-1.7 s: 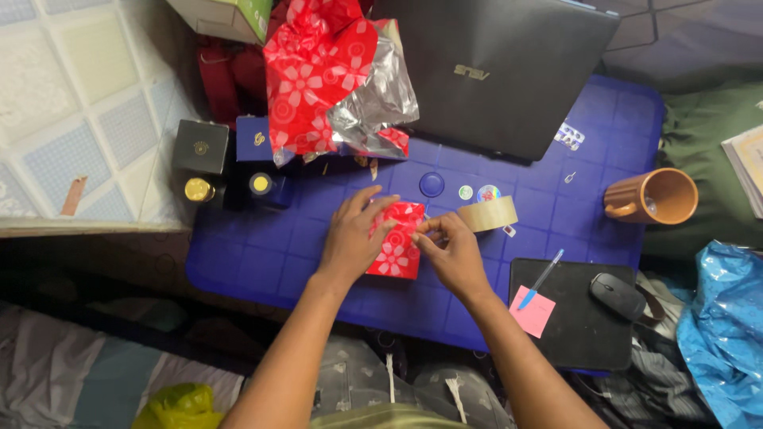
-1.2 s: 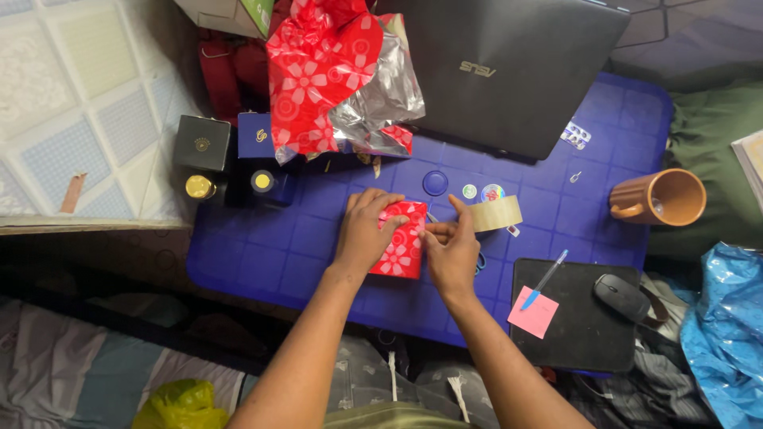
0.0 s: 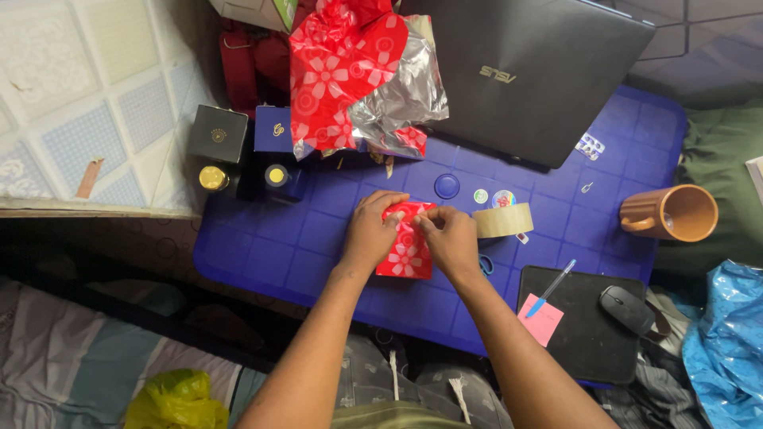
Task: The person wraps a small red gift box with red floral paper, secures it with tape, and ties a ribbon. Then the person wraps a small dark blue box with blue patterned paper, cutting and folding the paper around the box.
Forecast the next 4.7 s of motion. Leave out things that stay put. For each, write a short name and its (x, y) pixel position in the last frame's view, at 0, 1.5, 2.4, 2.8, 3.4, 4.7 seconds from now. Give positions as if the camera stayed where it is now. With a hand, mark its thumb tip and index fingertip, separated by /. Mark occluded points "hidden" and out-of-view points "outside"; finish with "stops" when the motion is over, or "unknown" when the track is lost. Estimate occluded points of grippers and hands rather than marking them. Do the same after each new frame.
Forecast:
small red floral gift box: (407, 241) (409, 241) (405, 236) (407, 236) (417, 244) (430, 271)
left hand: (395, 216)/(404, 197) (403, 206)/(405, 197) (404, 214)/(382, 191) (387, 204)/(384, 190) (426, 271)/(417, 242) (382, 277)/(418, 211)
right hand: (418, 218)/(423, 220) (432, 211)/(440, 212) (414, 222)/(433, 213) (419, 220)/(430, 212) (424, 238)/(416, 223) (491, 254)/(419, 232)

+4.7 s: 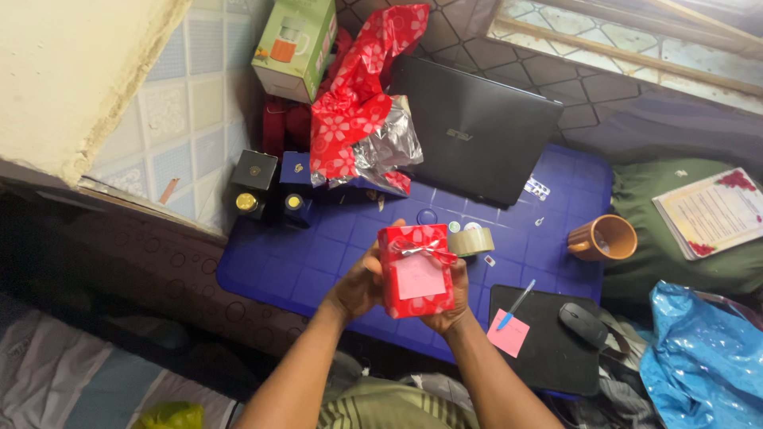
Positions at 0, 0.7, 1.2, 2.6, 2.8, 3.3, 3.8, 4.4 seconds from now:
small red floral gift box: (417, 271) (418, 272) (417, 273) (399, 259) stops
left hand: (382, 264)/(408, 226) (389, 247)/(398, 213) (387, 256)/(394, 216) (378, 239)/(377, 209) (379, 243)/(380, 211) (379, 236)/(378, 218) (375, 231)/(377, 228) (371, 230)/(375, 229)
right hand: (462, 257)/(409, 247) (463, 261)/(402, 240) (456, 256)/(400, 241) (420, 251)/(416, 245) (428, 242)/(418, 245) (426, 241)/(424, 236) (430, 240)/(425, 241) (429, 236)/(424, 237)

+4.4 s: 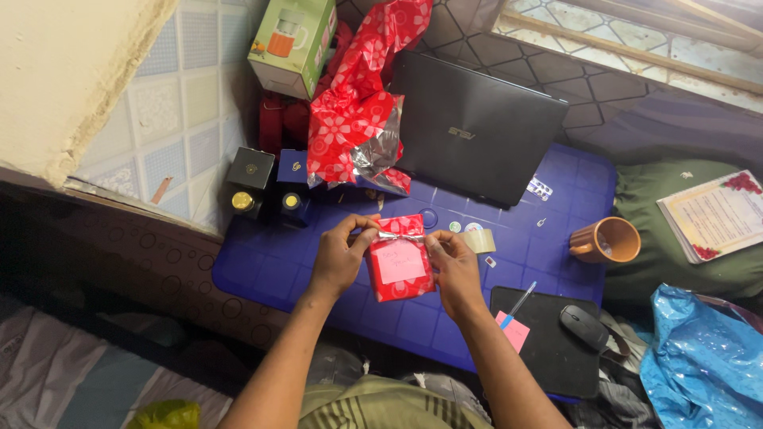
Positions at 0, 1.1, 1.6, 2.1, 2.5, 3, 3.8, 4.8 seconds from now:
small red floral gift box: (399, 257) (403, 251) (453, 263) (569, 209) (592, 195) (552, 219) (538, 226) (538, 226)
red floral wrapping paper with silver back: (356, 114) (356, 114) (356, 114) (356, 114) (356, 114) (356, 114) (356, 114) (370, 122)
left hand: (372, 230)/(376, 229) (384, 259)/(386, 244) (426, 267)/(428, 240) (440, 307)/(438, 298) (413, 337)/(409, 328) (410, 342)/(406, 332) (391, 306)/(389, 297) (292, 120)/(288, 121)
right hand: (431, 236)/(425, 237) (435, 264)/(426, 241) (454, 297)/(456, 261) (546, 234)/(567, 216) (585, 222)/(592, 191) (544, 242)/(543, 214) (569, 238)/(588, 216) (432, 133)/(440, 130)

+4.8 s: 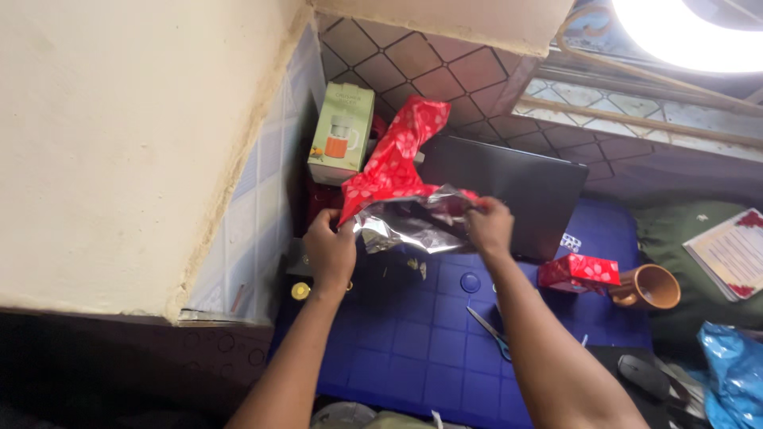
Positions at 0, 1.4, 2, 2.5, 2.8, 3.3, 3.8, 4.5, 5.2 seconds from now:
red floral wrapping paper with silver back: (403, 197) (431, 305) (424, 333) (434, 334) (438, 329) (450, 331) (462, 336) (448, 326) (443, 324)
roll of packing tape: (526, 305) (526, 305) (517, 318) (624, 366) (635, 368) (646, 346) (633, 339) stops
left hand: (351, 217)/(345, 216) (410, 394)/(415, 400) (419, 390)/(400, 361) (499, 409)/(509, 375) (497, 402)/(514, 373) (509, 417)/(528, 385) (515, 405)/(517, 370) (475, 348)/(471, 357) (497, 361)/(483, 365)
right hand: (470, 205)/(475, 201) (451, 347)/(467, 330) (502, 314)/(514, 321) (605, 380)/(621, 378) (654, 364)/(645, 359) (633, 356)/(636, 348) (576, 364)/(588, 353) (490, 396)/(492, 371) (506, 361)/(524, 360)

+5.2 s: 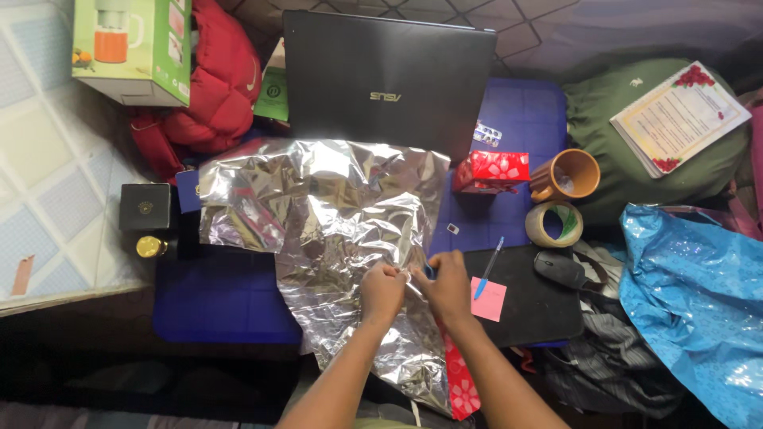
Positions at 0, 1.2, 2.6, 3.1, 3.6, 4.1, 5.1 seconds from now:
red floral wrapping paper with silver back: (352, 244) (368, 254) (364, 260) stops
blue perfume bottle: (205, 236) (205, 236) (275, 246) (314, 249) (366, 263) (387, 269) (338, 257)
dark blue perfume box: (188, 191) (188, 191) (194, 196) (239, 224) (301, 245) (320, 237) (302, 258)
left hand: (407, 273)/(396, 278) (410, 338)/(397, 305) (188, 204)/(175, 168) (247, 250)/(193, 203) (284, 246)/(280, 241) (320, 235)/(302, 216) (310, 272)/(303, 225)
right hand: (417, 271)/(435, 267) (372, 273)/(377, 248) (257, 271)/(267, 258) (306, 252)/(299, 244) (365, 275)/(341, 249) (386, 283)/(368, 249) (331, 294)/(324, 241)

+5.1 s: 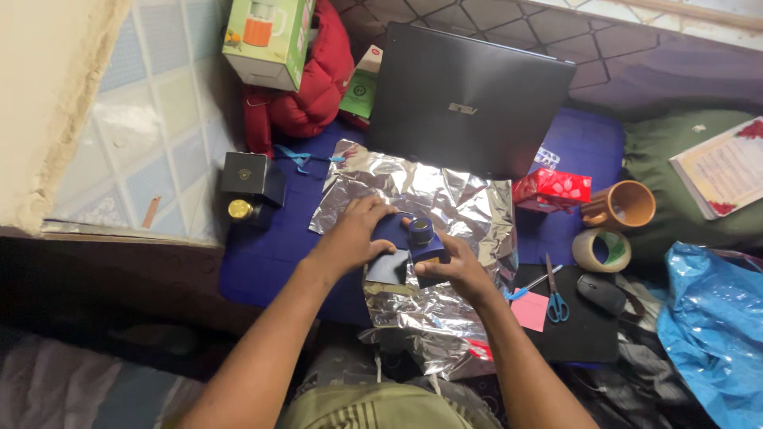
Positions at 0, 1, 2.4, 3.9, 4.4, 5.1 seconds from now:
blue perfume bottle: (424, 242) (415, 229) (451, 240) (433, 253) (449, 202) (409, 237)
left hand: (394, 252)/(395, 210) (392, 261)/(383, 222) (394, 272)/(405, 223) (381, 224)/(388, 224) (405, 268)/(401, 222) (389, 262)/(395, 218)
right hand: (419, 271)/(410, 227) (415, 259)/(408, 218) (446, 255)/(432, 233) (433, 285)/(425, 236) (437, 218)/(447, 201) (397, 263)/(404, 224)

